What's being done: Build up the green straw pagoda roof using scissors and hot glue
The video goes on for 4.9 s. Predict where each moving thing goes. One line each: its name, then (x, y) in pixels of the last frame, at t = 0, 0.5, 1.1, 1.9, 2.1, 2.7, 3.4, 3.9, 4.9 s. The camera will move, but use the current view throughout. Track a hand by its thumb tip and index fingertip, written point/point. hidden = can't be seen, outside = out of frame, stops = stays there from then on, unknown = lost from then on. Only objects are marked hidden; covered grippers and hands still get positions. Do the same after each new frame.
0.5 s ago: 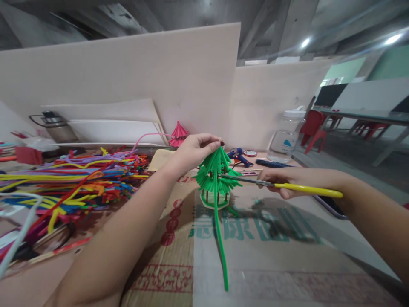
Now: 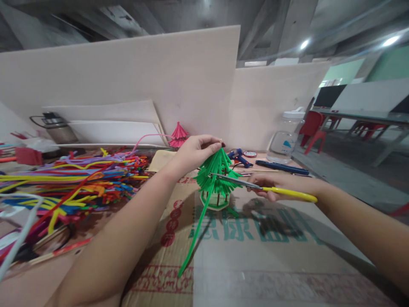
green straw pagoda: (217, 178) (217, 178) (217, 178) (216, 177) (216, 175) (213, 174) (215, 175) (214, 173) (198, 158)
long green pipe cleaner: (197, 230) (200, 231) (203, 241) (203, 241) (203, 241) (203, 241) (212, 249) (259, 177) (222, 178)
left hand: (225, 145)/(224, 147) (225, 145)/(225, 147) (225, 145)/(225, 147) (222, 145)/(219, 146) (220, 141)/(218, 144) (221, 141)/(219, 145) (218, 140)/(216, 145) (215, 137)/(214, 142) (188, 121)/(191, 126)

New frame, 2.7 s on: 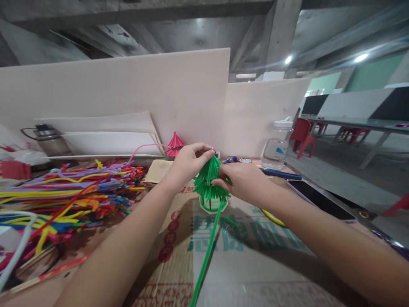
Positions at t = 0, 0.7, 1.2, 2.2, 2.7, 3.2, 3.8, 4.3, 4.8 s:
green straw pagoda: (211, 183) (212, 185) (210, 182) (195, 167) (195, 168) (191, 166) (201, 171) (214, 184) (199, 166)
long green pipe cleaner: (208, 252) (210, 262) (252, 187) (220, 187) (220, 188) (217, 189) (234, 175) (240, 185) (246, 196)
short green pipe cleaner offcut: (229, 222) (229, 222) (229, 222) (229, 222) (229, 222) (229, 222) (229, 222) (229, 222) (210, 220)
left hand: (218, 151)/(216, 155) (215, 150)/(213, 154) (212, 147)/(211, 152) (186, 133)/(189, 137) (185, 133)/(187, 137) (181, 131)/(183, 135) (191, 134)/(193, 138) (213, 149)/(213, 154) (185, 128)/(187, 132)
right hand: (215, 181)/(224, 180) (225, 215)/(224, 220) (240, 168)/(232, 171) (225, 186)/(224, 192) (233, 232)/(230, 254) (220, 190)/(216, 191) (229, 179)/(230, 180) unknown

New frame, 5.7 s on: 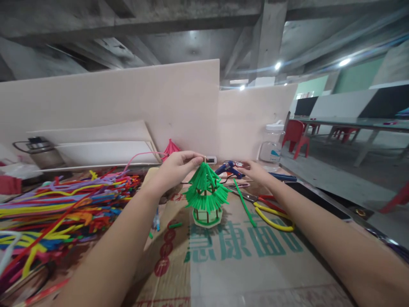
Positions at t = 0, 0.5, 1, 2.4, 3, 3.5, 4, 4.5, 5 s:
blue hot glue gun: (228, 168) (228, 169) (244, 144) (236, 144) (226, 161) (224, 166) (225, 165) stops
long translucent glue stick: hidden hidden hidden hidden hidden hidden hidden (198, 145) (229, 117)
left hand: (205, 160)/(206, 161) (210, 164)/(209, 163) (208, 161)/(208, 164) (202, 158)/(201, 161) (188, 156)/(187, 158) (201, 163)/(200, 159) (202, 166)/(202, 161) (198, 128)/(200, 128) (220, 84)/(224, 83)
right hand: (237, 168)/(238, 164) (231, 177)/(231, 170) (236, 152)/(238, 157) (233, 152)/(234, 163) (224, 167)/(223, 165) (222, 173)/(224, 170) (223, 172)/(225, 169) (223, 169)/(224, 168) (241, 139)/(233, 148)

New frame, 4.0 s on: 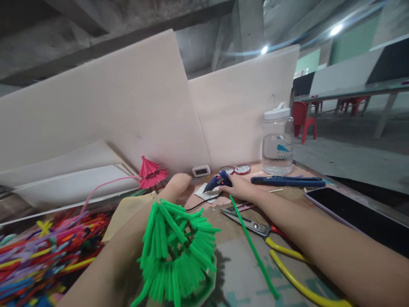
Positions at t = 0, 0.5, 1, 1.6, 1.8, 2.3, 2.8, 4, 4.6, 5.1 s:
blue hot glue gun: (219, 181) (219, 181) (221, 182) (221, 182) (221, 182) (221, 182) (228, 179) (227, 179) (223, 181) (221, 182)
long translucent glue stick: hidden (176, 161) (186, 118) (206, 109) (252, 122) (275, 117) (273, 123) (265, 133) (272, 145) (271, 147)
left hand: (194, 181)/(193, 175) (170, 139)/(174, 138) (131, 44)/(144, 42) (158, 44)/(158, 43) (159, 128)/(164, 138) (212, 174)/(213, 170) (222, 174)/(223, 171) (224, 175)/(224, 172) (209, 164)/(211, 160) (153, 153)/(169, 160)
right hand: (219, 188)/(222, 183) (218, 186)/(220, 182) (233, 143)/(226, 154) (226, 155)/(227, 162) (236, 145)/(236, 150) (235, 151)/(239, 153) (235, 155)/(238, 159) (232, 160)/(238, 170) (230, 165)/(233, 174) (226, 193)/(226, 187)

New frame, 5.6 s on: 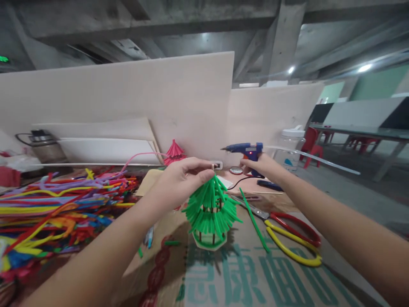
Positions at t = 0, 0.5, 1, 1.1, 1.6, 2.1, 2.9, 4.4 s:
green straw pagoda: (212, 212) (208, 213) (207, 217) (207, 217) (207, 220) (207, 219) (207, 219) (204, 211)
blue hot glue gun: (247, 152) (266, 158) (269, 184) (267, 183) (262, 185) (261, 186) (261, 190) (254, 198)
long translucent glue stick: (312, 157) (343, 174) (348, 195) (353, 196) (355, 199) (356, 199) (359, 208) (356, 209)
left hand: (214, 172)/(216, 170) (207, 169)/(207, 172) (205, 169)/(205, 171) (205, 170)/(205, 171) (207, 173)/(207, 173) (208, 173)/(206, 172) (207, 173)/(205, 174) (201, 169)/(200, 171)
right hand: (241, 163)/(241, 166) (249, 170)/(242, 165) (250, 192)/(252, 201) (249, 191)/(252, 200) (244, 194)/(250, 196) (243, 195)/(252, 196) (240, 205)/(243, 192) (238, 218)/(230, 192)

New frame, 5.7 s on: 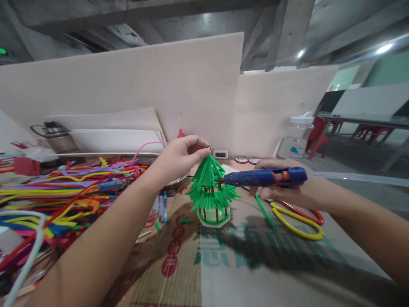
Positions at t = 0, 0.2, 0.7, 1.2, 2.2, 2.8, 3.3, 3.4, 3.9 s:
blue hot glue gun: (267, 177) (265, 177) (262, 179) (264, 175) (270, 167) (264, 148) (237, 160) stops
long translucent glue stick: (361, 177) (358, 177) (351, 177) (362, 174) (378, 173) hidden (296, 139) (304, 146) (292, 141)
right hand: (251, 195)/(253, 185) (250, 192)/(251, 179) (248, 199)/(248, 181) (249, 195)/(248, 177) (251, 181)/(254, 172) (255, 156)/(256, 161) (237, 163)/(238, 162) (237, 166)/(237, 164) (249, 170)/(249, 165)

